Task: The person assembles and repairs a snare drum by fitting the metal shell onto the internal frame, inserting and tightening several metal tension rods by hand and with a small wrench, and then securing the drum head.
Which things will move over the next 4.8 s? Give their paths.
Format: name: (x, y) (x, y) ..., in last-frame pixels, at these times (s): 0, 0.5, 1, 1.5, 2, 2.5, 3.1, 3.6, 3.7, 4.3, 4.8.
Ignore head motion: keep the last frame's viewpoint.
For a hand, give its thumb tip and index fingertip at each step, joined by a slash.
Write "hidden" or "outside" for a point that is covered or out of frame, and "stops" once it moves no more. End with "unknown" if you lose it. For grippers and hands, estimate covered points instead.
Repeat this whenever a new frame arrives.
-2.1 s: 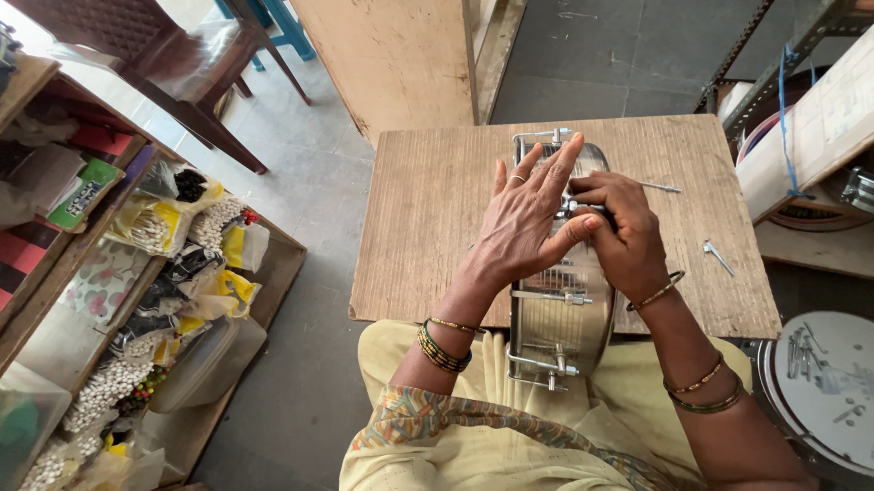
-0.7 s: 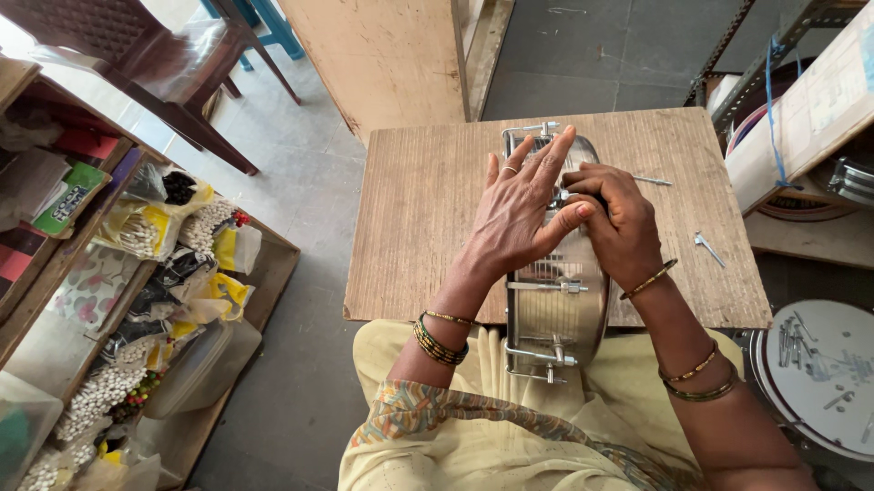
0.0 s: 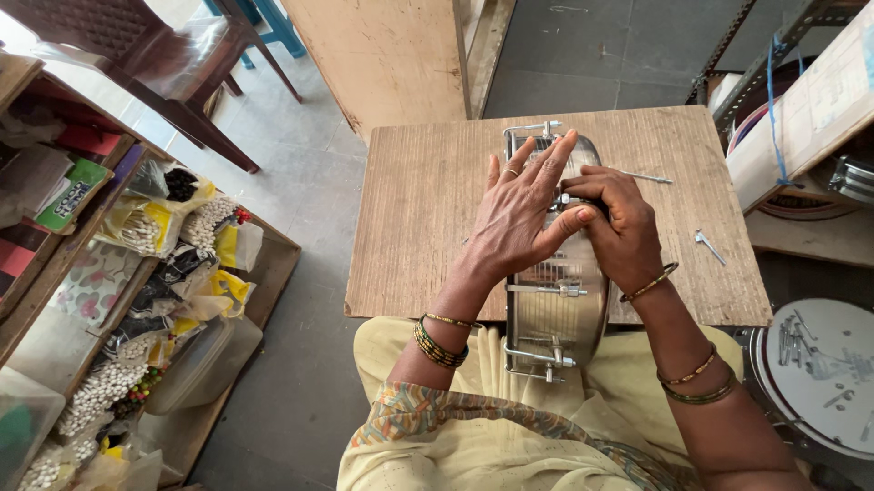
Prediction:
steel drum shell with printed head: (557, 258) (541, 247) (517, 262) (519, 257) (509, 235) (540, 231) (537, 230) (565, 242) (564, 241) (553, 250) (541, 250)
metal hook tension rod: (712, 248) (712, 248) (712, 248) (712, 248) (712, 248) hidden hidden (712, 154) (693, 139) (543, 201) (543, 217)
left hand: (592, 216)/(569, 133) (507, 192)/(475, 161) (479, 228)/(467, 189) (481, 266)/(465, 220) (494, 238)/(478, 188) (482, 247)/(475, 205) (486, 242)/(479, 197) (535, 243)/(517, 186) (538, 242)/(518, 186) (539, 244)/(515, 193) (531, 246)/(494, 192)
right hand: (575, 202)/(571, 189) (620, 214)/(607, 198) (597, 264)/(571, 273) (575, 265)/(553, 266) (593, 230)/(572, 236) (698, 244)/(700, 233) (685, 248)/(693, 249) (716, 155)/(717, 144) (697, 141)/(692, 133) (550, 212)/(539, 200) (546, 220)/(548, 217)

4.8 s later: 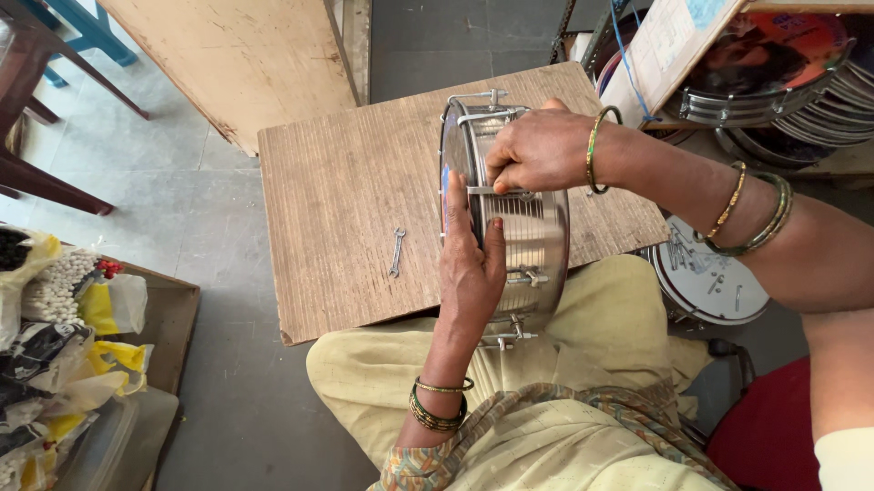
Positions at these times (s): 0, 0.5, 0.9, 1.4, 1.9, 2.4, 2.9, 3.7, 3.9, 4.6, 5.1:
steel drum shell with printed head: (508, 222) (505, 222) (517, 199) (499, 194) (505, 189) (503, 198) (506, 201) (514, 202) stops
metal hook tension rod: (492, 191) (498, 194) (500, 189) (464, 199) (467, 206) (468, 202) (477, 199) (499, 201) (504, 202) stops
small metal nut: (592, 185) (592, 185) (592, 185) (592, 185) (584, 188) (575, 192) (558, 190) (542, 198) (546, 199) stops
left hand: (496, 220)/(449, 175) (491, 220)/(459, 181) (483, 210)/(446, 164) (459, 223)/(421, 181) (456, 224)/(423, 185) (459, 226)/(422, 185) (469, 225)/(445, 199) (486, 227)/(461, 198) stops
right hand: (500, 193)/(500, 189) (517, 173)/(516, 161) (594, 160)/(590, 148) (605, 191)/(606, 186) (599, 195)/(597, 193) (580, 192)/(586, 188) (569, 197)/(570, 176) (544, 201)/(544, 185) (547, 200)/(545, 186) (548, 200)/(549, 189) (595, 209)/(555, 186)

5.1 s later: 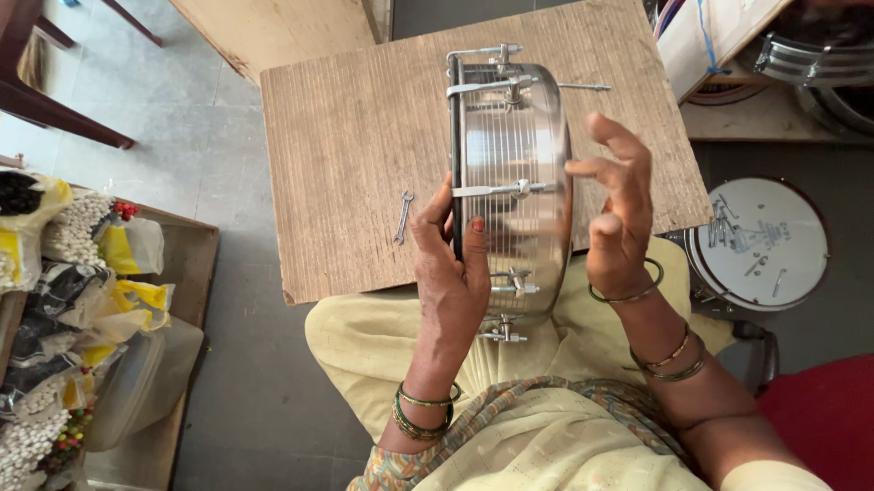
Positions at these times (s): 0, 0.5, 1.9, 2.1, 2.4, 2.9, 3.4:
right hand: (592, 210)/(554, 172) (593, 210)/(555, 178) (581, 229)/(545, 176) (586, 231)/(550, 171) (593, 235)/(547, 177) (588, 227)/(550, 173) (575, 221)/(542, 171)

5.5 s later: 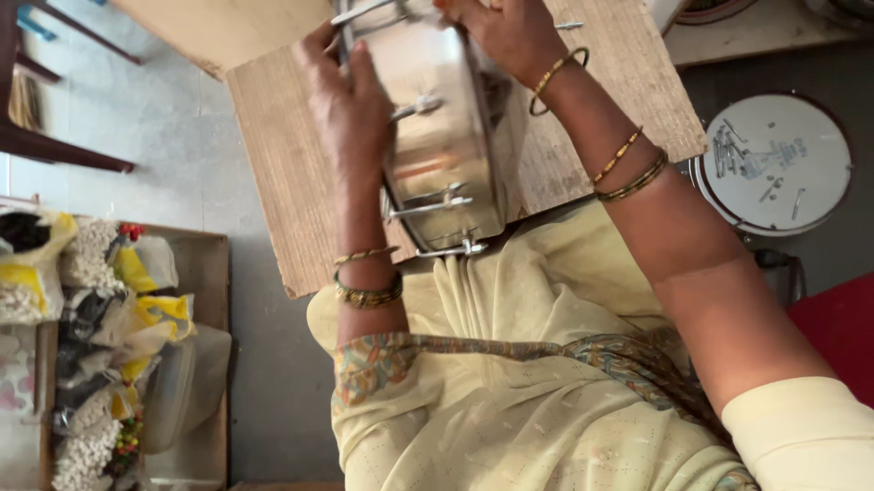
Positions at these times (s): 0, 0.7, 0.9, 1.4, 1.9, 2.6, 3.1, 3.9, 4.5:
steel drum shell with printed head: (440, 120) (464, 116) (492, 116) (438, 104) (439, 94) (451, 91) (455, 93) (462, 98) (477, 103)
metal hook tension rod: (407, 109) (430, 73) (470, 57) (473, 57) (494, 62) (497, 59) (484, 46) (456, 49) (463, 69)
small metal nut: (433, 101) (456, 77) (464, 69) (484, 48) (504, 55) (509, 49) (496, 38) (471, 35) (480, 56)
small steel wrench: (386, 201) (386, 201) (386, 201) (386, 201) (384, 190) (416, 221) (432, 220) (589, 166) (580, 157)
left hand: (357, 48)/(336, 29) (371, 31)/(333, 24) (414, 38)/(409, 47) (412, 32)/(414, 39) (431, 20)/outside (436, 13)/outside (419, 9)/outside (393, 19)/(356, 12) (401, 26)/(366, 13)
right hand: (451, 5)/(465, 8) (483, 260)/(484, 262) (438, 268)/(436, 261) (401, 230)/(385, 215) (400, 225)/(383, 213) (446, 255)/(431, 243) (448, 245)/(436, 230) (599, 171)/(597, 163) (578, 172)/(583, 161)

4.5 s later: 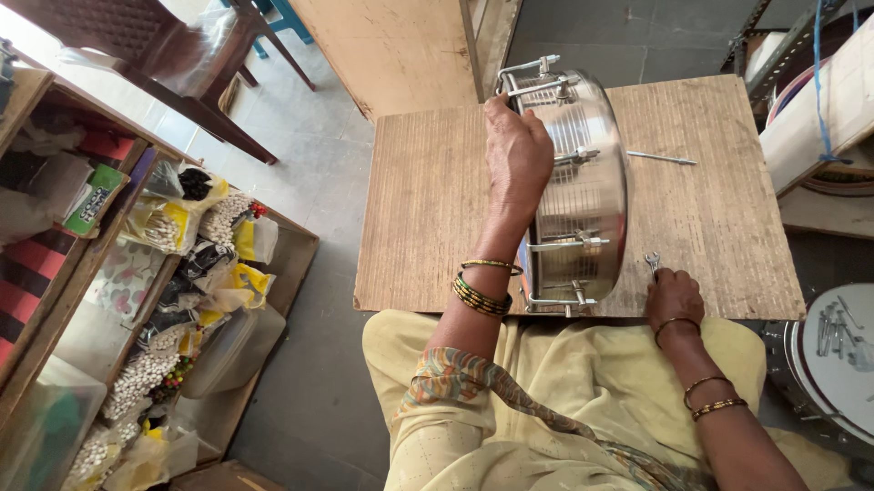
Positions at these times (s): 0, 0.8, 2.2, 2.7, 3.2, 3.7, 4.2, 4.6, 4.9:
steel drum shell with printed head: (571, 191) (569, 183) (544, 166) (565, 172) (565, 188) (555, 188) stops
metal hook tension rod: (568, 160) (580, 157) (573, 136) (587, 151) (570, 180) (566, 181) (561, 194) (560, 206) (561, 198)
small metal nut: (587, 154) (596, 152) hidden hidden (594, 178) (591, 177) (570, 195) (582, 208) (571, 201)
small steel wrench: (655, 270) (650, 254) hidden (692, 222) (695, 182) (646, 185) (634, 162) (664, 153) (619, 213)
left hand: (528, 111)/(503, 94) (537, 111)/(507, 91) (524, 90)/(501, 77) (547, 115)/(540, 110) (540, 123)/(516, 84) (531, 124)/(506, 87) (530, 141)/(505, 98) (541, 144)/(520, 97) (536, 137)/(516, 91)
right hand: (649, 284)/(658, 276) (643, 269)/(659, 265) (608, 239)/(625, 230) (696, 202)/(698, 196) (701, 172)/(720, 156) (625, 189)/(652, 179) (616, 138)/(628, 129) (640, 135)/(655, 121) (602, 231)/(605, 234)

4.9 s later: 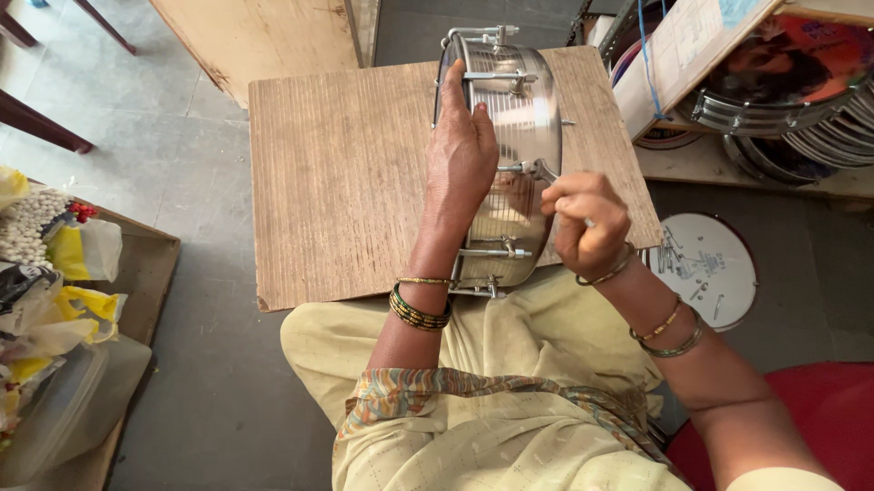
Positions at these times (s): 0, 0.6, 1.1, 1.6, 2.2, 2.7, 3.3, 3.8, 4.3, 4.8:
metal hook tension rod: (508, 168) (506, 179) (501, 184) (500, 181) (500, 193) (501, 195) (500, 195) (508, 206) (510, 216) (510, 205)
small metal nut: (534, 166) (528, 179) (524, 183) (525, 181) (522, 194) (523, 194) (528, 193) (531, 205) (534, 216) (542, 202)
small steel wrench: (554, 180) (574, 122) (556, 155) (556, 187) (554, 120) (564, 149) (541, 200) (576, 148) (544, 165) (550, 204)
left hand: (478, 106)/(453, 57) (478, 119)/(453, 69) (473, 123)/(446, 72) (471, 121)/(447, 69) (475, 133)/(450, 82) (472, 134)/(444, 84) (467, 134)/(437, 85) (476, 143)/(447, 93) (480, 156)/(453, 104) (480, 143)/(454, 92)
right hand: (566, 193)/(571, 195) (579, 88)/(583, 67) (565, 125)/(567, 115) (559, 181)/(571, 172) (552, 94)/(549, 77) (564, 132)/(564, 117) (551, 211)/(555, 214) (584, 115)/(585, 95) (542, 135)/(538, 112) (557, 216)/(564, 209)

